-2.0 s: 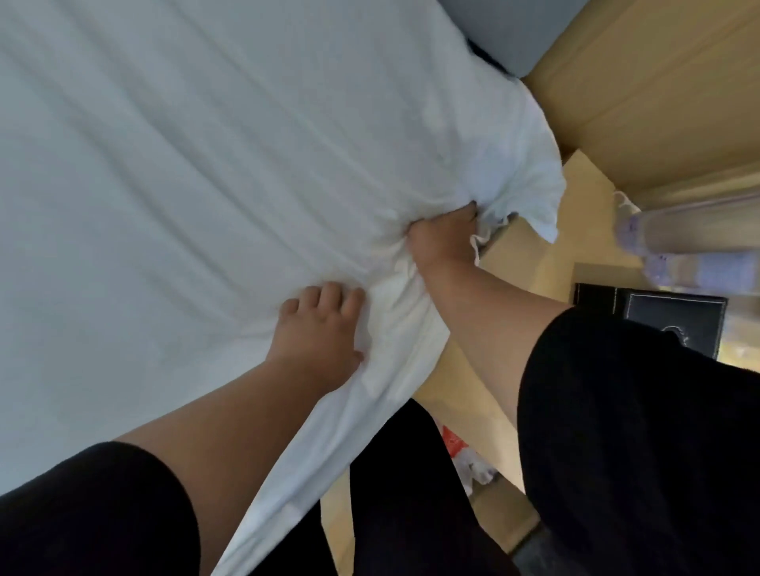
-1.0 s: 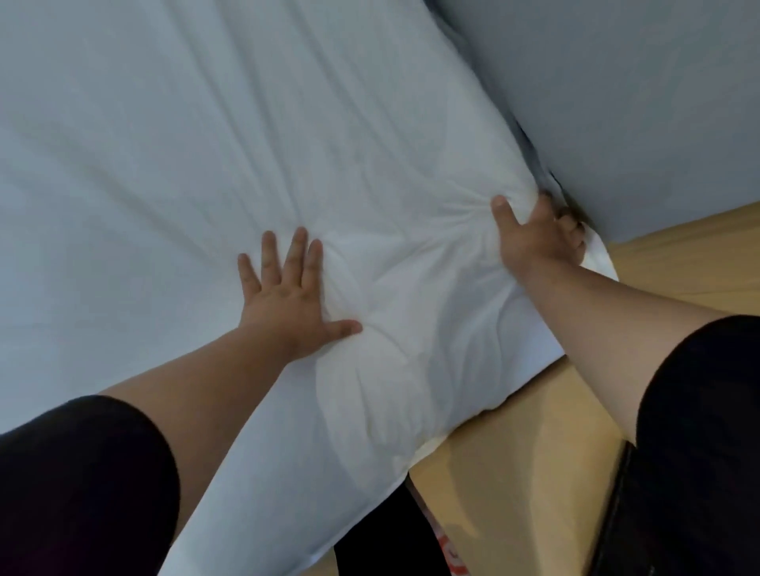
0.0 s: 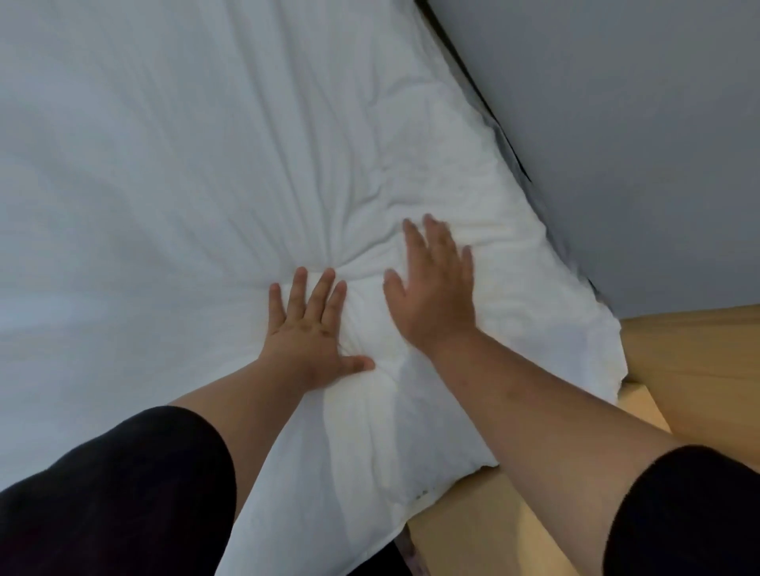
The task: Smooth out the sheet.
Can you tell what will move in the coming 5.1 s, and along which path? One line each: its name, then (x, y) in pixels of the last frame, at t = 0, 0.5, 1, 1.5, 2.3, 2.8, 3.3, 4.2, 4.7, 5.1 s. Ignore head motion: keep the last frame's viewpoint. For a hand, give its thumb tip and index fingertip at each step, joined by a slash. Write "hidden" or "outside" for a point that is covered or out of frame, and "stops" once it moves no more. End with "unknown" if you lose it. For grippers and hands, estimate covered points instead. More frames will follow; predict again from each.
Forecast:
white bed sheet: (261, 226) (140, 321) outside outside outside outside outside outside outside outside
left hand: (376, 354)/(337, 275) (213, 507)/(200, 430) outside outside outside outside outside outside outside outside
right hand: (391, 274)/(409, 229) (505, 318)/(557, 283) outside outside outside outside outside outside outside outside

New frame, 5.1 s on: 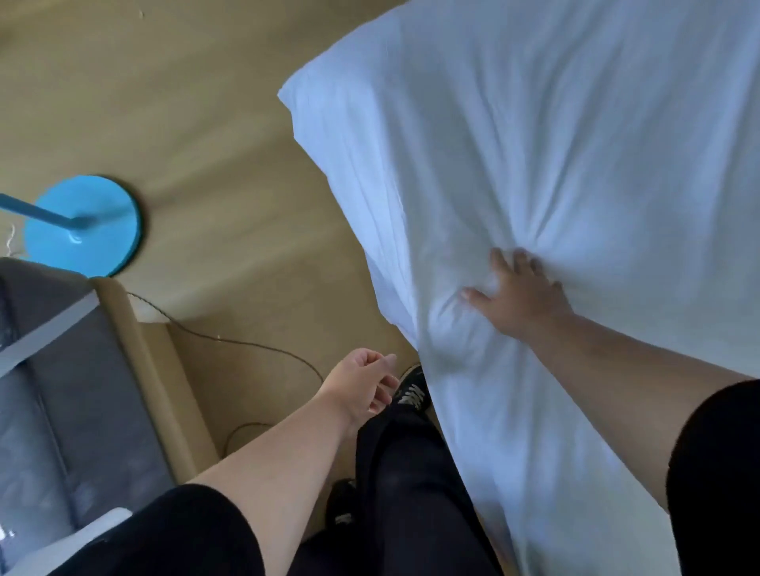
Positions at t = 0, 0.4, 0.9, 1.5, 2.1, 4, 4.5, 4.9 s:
white bed sheet: (570, 214) (541, 172) (516, 195) (476, 191) (437, 189) (410, 134) (377, 99) (396, 102)
left hand: (389, 357)/(388, 369) (394, 231)/(404, 253) (377, 238)/(383, 238) (304, 242)/(301, 261) (260, 146)/(265, 174) unknown
right hand: (463, 287)/(496, 246) (463, 288)/(491, 241) (461, 285)/(494, 241) (414, 234)/(454, 193) (403, 257)/(452, 219) (391, 122)/(417, 97) (378, 109)/(413, 90) (379, 112)/(409, 89)

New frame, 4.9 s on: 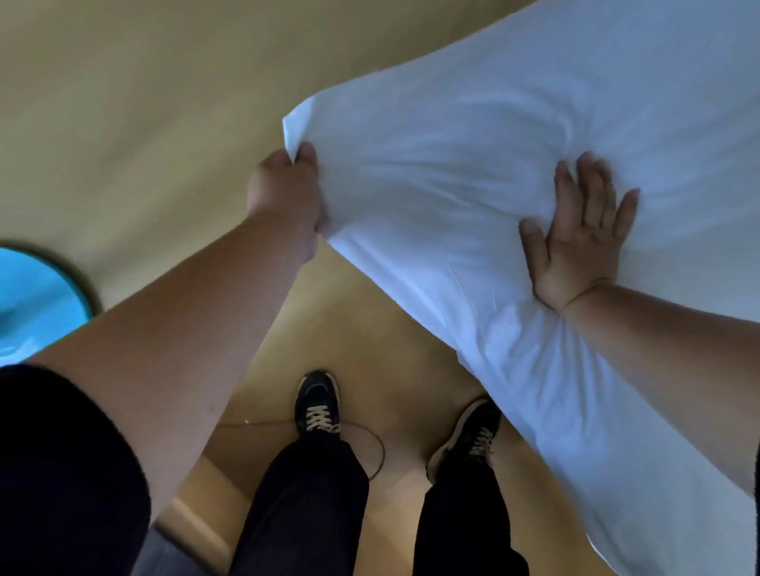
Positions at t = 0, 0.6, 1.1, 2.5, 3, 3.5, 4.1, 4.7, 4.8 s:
white bed sheet: (582, 226) (625, 224) (677, 148) (758, 240) stops
left hand: (301, 137)/(315, 162) (369, 208)/(356, 222) (310, 189)/(306, 195) unknown
right hand: (525, 218)/(565, 166) (499, 202)/(529, 148) (505, 197)/(525, 146) unknown

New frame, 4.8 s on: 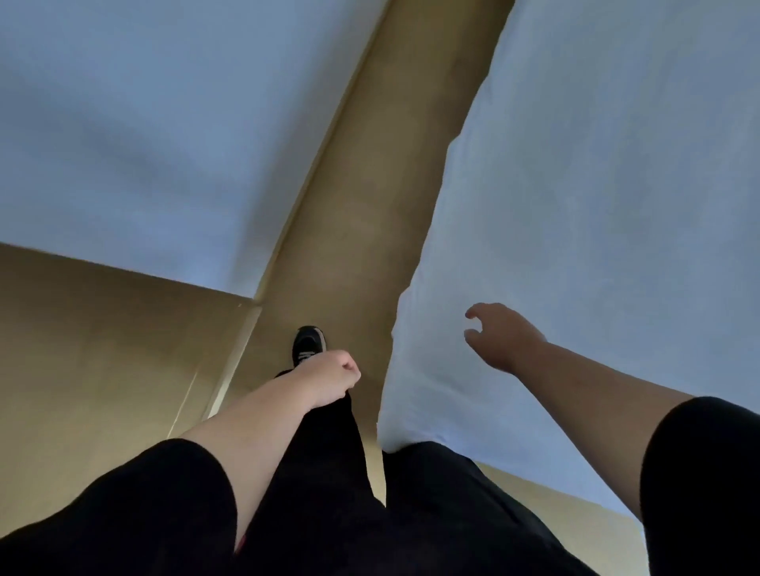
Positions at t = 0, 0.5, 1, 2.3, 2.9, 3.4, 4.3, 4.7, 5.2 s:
white bed sheet: (606, 238) (540, 296) (510, 288) (713, 103) (713, 103) (713, 103) (713, 103) (713, 103) outside
left hand: (352, 373)/(360, 380) (395, 298)/(391, 310) (359, 271)/(350, 290) (251, 84)/(249, 97) outside outside outside outside outside
right hand: (470, 330)/(469, 313) (427, 297)/(462, 267) (428, 282)/(463, 257) (373, 133)/(404, 133) outside outside outside outside outside

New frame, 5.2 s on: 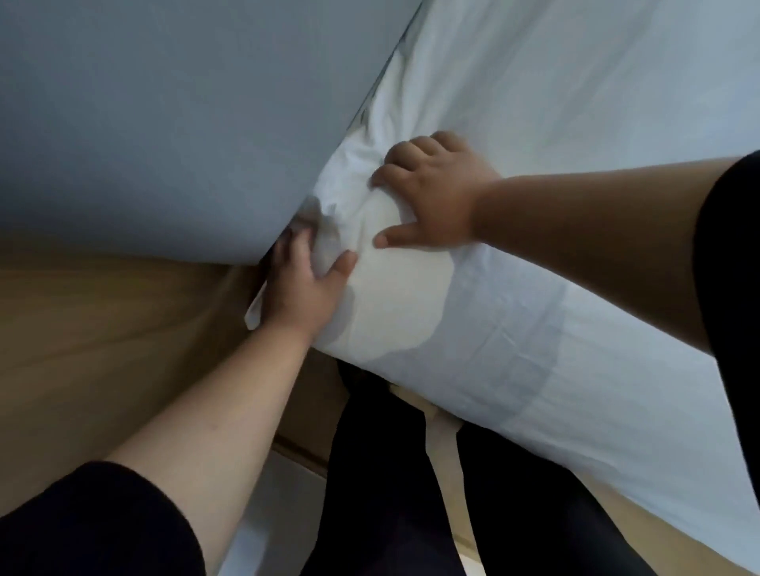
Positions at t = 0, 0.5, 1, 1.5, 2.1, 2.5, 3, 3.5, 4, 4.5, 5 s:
white bed sheet: (558, 273) (546, 287) (565, 216) (543, 227) (652, 115) (641, 6) (668, 24) (688, 177) outside outside outside
left hand: (356, 252)/(312, 231) (295, 314)/(270, 322) (292, 319)/(249, 312) (457, 244)/(418, 151) (582, 56)/outside (571, 65)/(515, 7) (560, 63)/(507, 3) (520, 163)/(462, 102) (698, 212)/(710, 142) outside outside
right hand: (376, 240)/(377, 180) (326, 227)/(361, 191) (368, 223)/(374, 171) (429, 59)/(464, 12) outside outside outside outside outside outside outside

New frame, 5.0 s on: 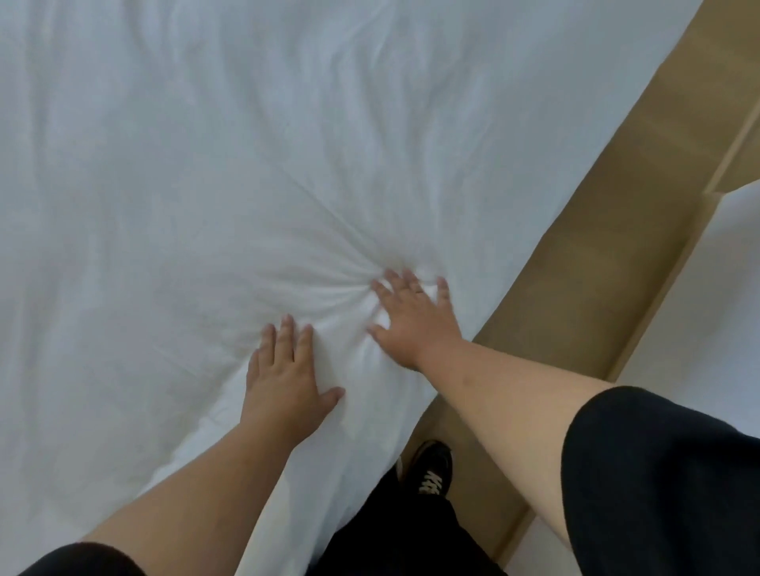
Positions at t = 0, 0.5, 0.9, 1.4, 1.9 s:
white bed sheet: (285, 226) (298, 68) (400, 28) outside outside
left hand: (341, 376)/(298, 315) (377, 266)/(344, 215) (420, 141)/(381, 133) (619, 40)/(585, 28) (612, 62)/(594, 42)
right hand: (371, 320)/(375, 277) (367, 188)/(360, 150) (486, 84)/(478, 68) outside outside

